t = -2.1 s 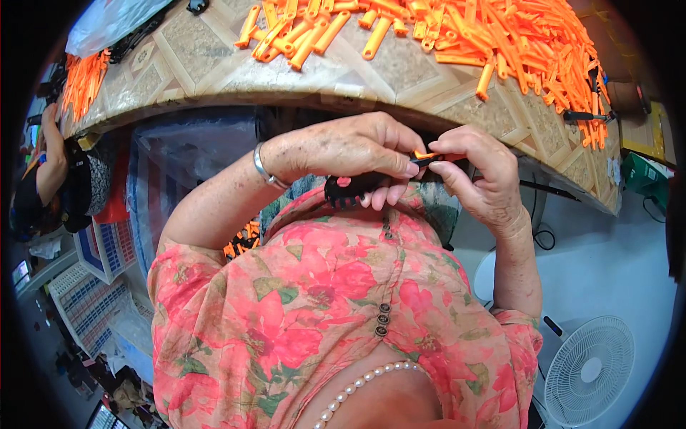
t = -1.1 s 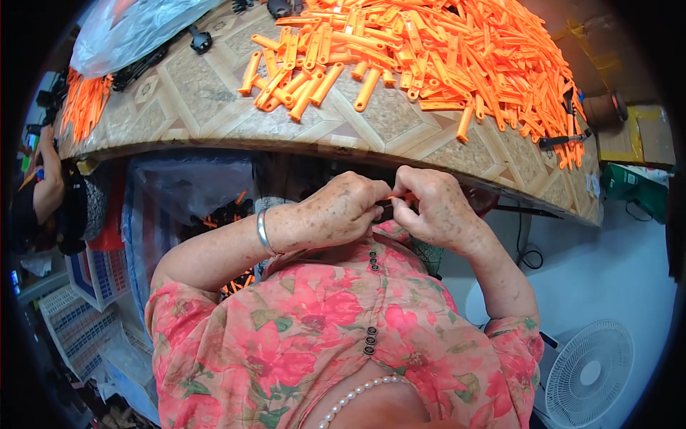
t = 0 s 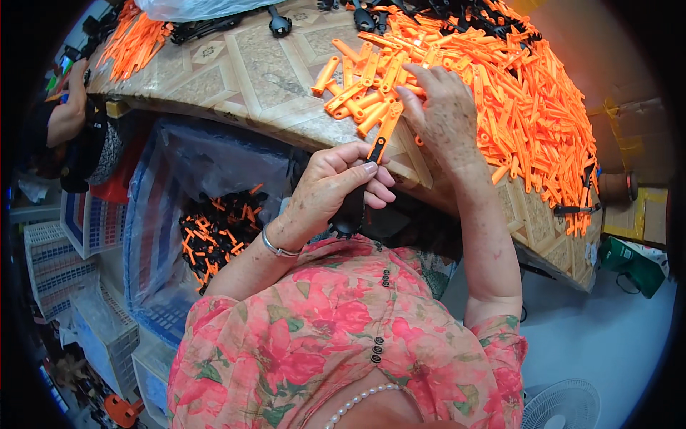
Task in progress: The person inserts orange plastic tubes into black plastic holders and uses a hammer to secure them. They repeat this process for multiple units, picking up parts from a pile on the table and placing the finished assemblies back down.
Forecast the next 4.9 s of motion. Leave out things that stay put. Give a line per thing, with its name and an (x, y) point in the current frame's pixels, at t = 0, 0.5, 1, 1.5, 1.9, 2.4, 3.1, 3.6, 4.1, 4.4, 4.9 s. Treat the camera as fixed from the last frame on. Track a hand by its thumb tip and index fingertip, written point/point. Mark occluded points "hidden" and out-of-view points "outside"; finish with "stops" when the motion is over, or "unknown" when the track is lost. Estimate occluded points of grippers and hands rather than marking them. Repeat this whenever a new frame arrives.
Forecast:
black pasta server head: (353, 204) (352, 201) (395, 222) (393, 238) (382, 251) (374, 255) (356, 258) (371, 259) (388, 261) (401, 240) (410, 239)
orange plastic handle half: (387, 127) (383, 122) (445, 154) (451, 177) (453, 214) (444, 229) (440, 247) (439, 255) (450, 245) (455, 196) (457, 188)
orange plastic handle half: hidden hidden (491, 194) (490, 193) (454, 224) (445, 234) (440, 243) (440, 252) (450, 242) (455, 194) (457, 186)
left hand: (373, 162)/(388, 160) (371, 156)/(386, 153) (427, 182)/(438, 183) (432, 201)/(438, 205) (436, 231)/(436, 235) (426, 244)/(427, 246) (421, 249)/(421, 243) (408, 253)/(406, 247) (431, 252)/(441, 262) (435, 220)/(443, 221) (438, 215)/(447, 213)
right hand: (401, 92)/(410, 73) (466, 107)/(457, 100) (502, 201)/(503, 195) (493, 198)/(501, 192) (461, 231)/(471, 218) (455, 242)/(462, 228) (438, 252)/(448, 235) (431, 256)/(439, 252) (460, 245)/(461, 229) (569, 217)/(586, 208) (572, 199)/(582, 196)

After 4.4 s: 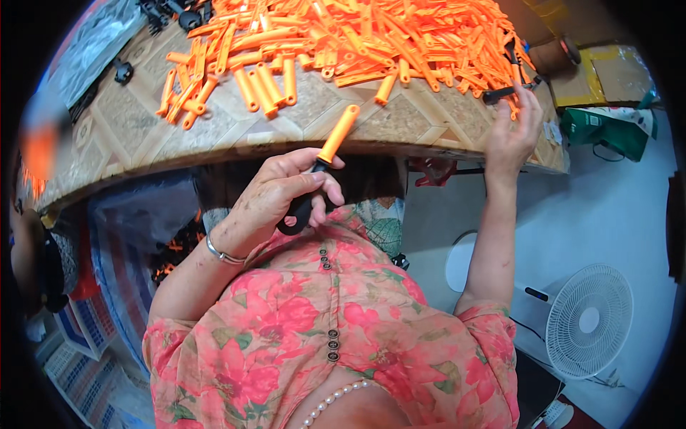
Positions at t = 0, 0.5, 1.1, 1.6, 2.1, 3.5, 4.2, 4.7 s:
black pasta server head: (300, 208) (315, 202) (321, 199) (324, 198) (326, 196) hidden hidden hidden
orange plastic handle half: (340, 134) (340, 124) (333, 116) (331, 114) (330, 112) hidden hidden hidden
orange plastic handle half: (339, 132) (339, 122) (331, 115) (329, 113) (328, 111) hidden hidden hidden
small hammer: (508, 92) (514, 100) (381, 148) (413, 147) (376, 147) (521, 94) stops
black pasta server head: hidden hidden hidden hidden hidden hidden (185, 3) (357, 144)
left hand: (325, 171)/(341, 166) (331, 163)/(344, 155) (332, 154)/(345, 151) (332, 152)/(345, 151) (336, 147)/(348, 152) (143, 137)/(131, 117) (174, 13)/(175, 11) (315, 116)/(333, 74)
right hand: (502, 100)/(519, 82) (508, 85)/(519, 79) (406, 184)/(396, 154) (422, 181)/(420, 149) (405, 176)/(391, 146) (495, 88)/(512, 78) (469, 102)/(477, 82) (350, 164)/(356, 151)

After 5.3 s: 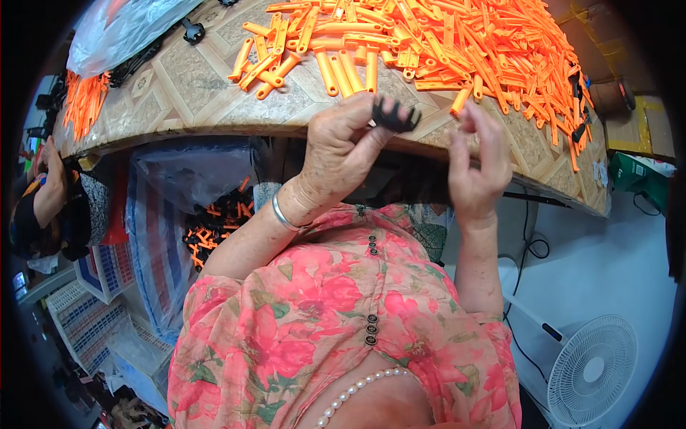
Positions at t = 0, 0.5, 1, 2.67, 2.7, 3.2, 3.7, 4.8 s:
black pasta server head: (394, 116) (364, 85) (377, 96) (406, 180) (406, 181) (398, 187) (394, 190) (333, 141)
orange plastic handle half: (461, 101) (430, 105) (418, 139) (427, 183) (428, 184) (420, 192) stops
left hand: (388, 124)/(398, 116) (384, 105)/(391, 101) (411, 131)/(407, 121) (404, 191)/(401, 177) (404, 191)/(401, 178) (405, 206)/(403, 186) (393, 203)/(395, 182) (396, 191)/(392, 180)
right hand: (448, 132)/(463, 108) (431, 130)/(437, 125) (420, 150)/(422, 136) (429, 190)/(424, 166) (430, 191)/(426, 166) (425, 198)/(418, 174) (422, 196)/(415, 173) (413, 186)/(421, 187)

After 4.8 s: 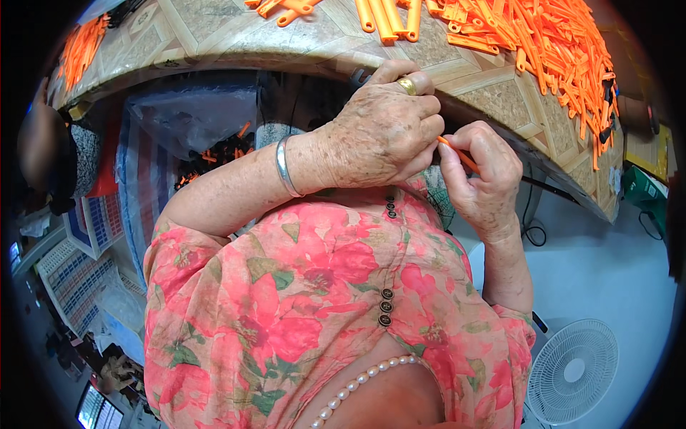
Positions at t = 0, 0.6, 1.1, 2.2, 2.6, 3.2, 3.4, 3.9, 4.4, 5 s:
black pasta server head: (362, 80) (424, 129) (405, 151) (362, 146) (371, 165) (373, 172) (374, 173) hidden hidden (385, 156)
orange plastic handle half: (459, 153) (465, 146) (424, 159) (442, 83) (450, 125) (460, 148) (461, 153) (466, 154) (458, 158) (445, 92)
orange plastic handle half: (473, 44) (473, 44) (473, 44) (469, 85) (465, 116) (461, 142) (462, 147) (466, 148) (459, 153) (447, 90)
left hand: (426, 146)/(425, 134) (429, 148)/(423, 123) (401, 175)/(398, 143) (409, 109)/(427, 103) (426, 137)/(444, 138) (437, 155)/(446, 163) (440, 157)/(446, 168) (433, 155)/(444, 143) (429, 158)/(430, 145) (429, 112)/(432, 120)
right hand: (445, 145)/(455, 146) (448, 141)/(455, 143) (434, 163)/(439, 159) (481, 92)/(476, 73) (476, 132)/(471, 107) (471, 151)/(468, 128) (471, 155)/(469, 133) (458, 159)/(463, 140) (448, 158)/(455, 152) (596, 137)/(599, 127)

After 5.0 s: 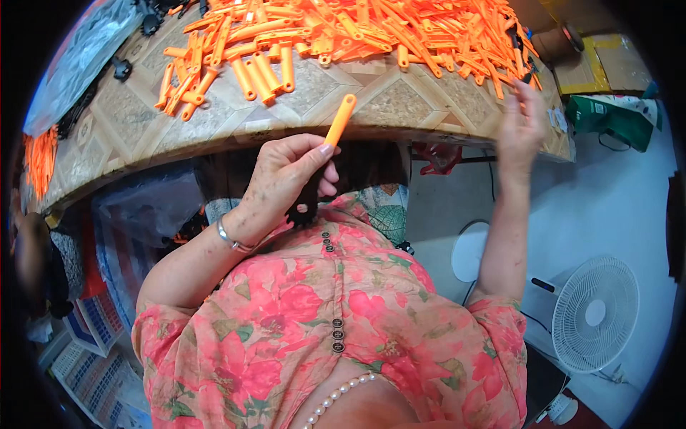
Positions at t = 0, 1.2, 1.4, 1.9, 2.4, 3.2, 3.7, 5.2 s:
small hammer: (524, 77) (524, 77) (524, 77) (524, 77) (551, 79) (376, 136) (380, 131) (385, 136)
black pasta server head: (305, 201) (315, 217) (342, 179) (307, 188) (314, 187) (319, 182) (321, 183) (325, 179)
orange plastic handle half: (340, 122) (371, 169) (368, 169) (334, 115) (335, 107) (338, 100) stops
orange plastic handle half: (341, 120) (365, 166) (364, 165) (335, 112) (331, 105) (333, 99) stops
left hand: (330, 147)/(339, 152) (362, 183)/(376, 172) (346, 186)/(360, 163) (322, 154)/(332, 137) (329, 146)/(340, 137) (330, 134)/(341, 136) stops
right hand: (513, 93)/(513, 82) (381, 168)/(372, 150) (377, 169)/(376, 159) (531, 65)/(556, 67) (540, 96)/(554, 82) (407, 177)/(394, 143) (413, 174)/(402, 138) (415, 169)/(405, 139)

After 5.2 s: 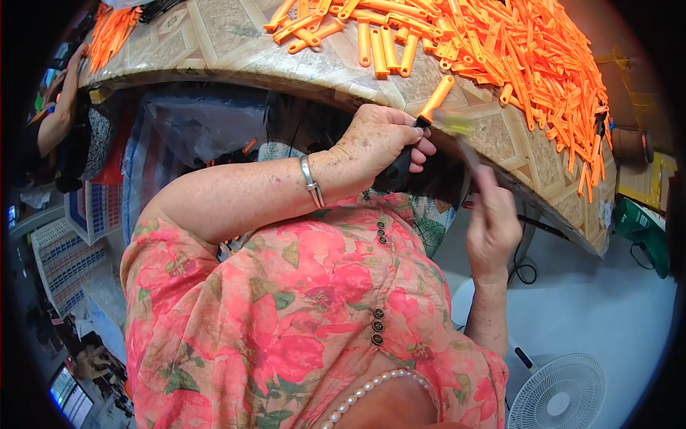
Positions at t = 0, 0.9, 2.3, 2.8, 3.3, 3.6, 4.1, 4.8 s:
small hammer: (468, 156) (462, 149) (475, 153) (520, 158) (506, 167) (456, 160) (464, 152) (598, 149)
left hand: (423, 130)/(428, 137) (423, 128)/(429, 136) (422, 128)/(429, 136) (419, 128)/(427, 136) (413, 134)/(415, 137) (419, 133)/(418, 135) (412, 135)/(413, 135) (186, 148)/(172, 138)
right hand: (477, 196)/(483, 166) (478, 191)/(480, 157) (480, 192)/(487, 161) (492, 194)/(514, 168) (495, 204)/(506, 176) (467, 195)/(468, 167) (470, 192)/(475, 164) (591, 164)/(599, 162)

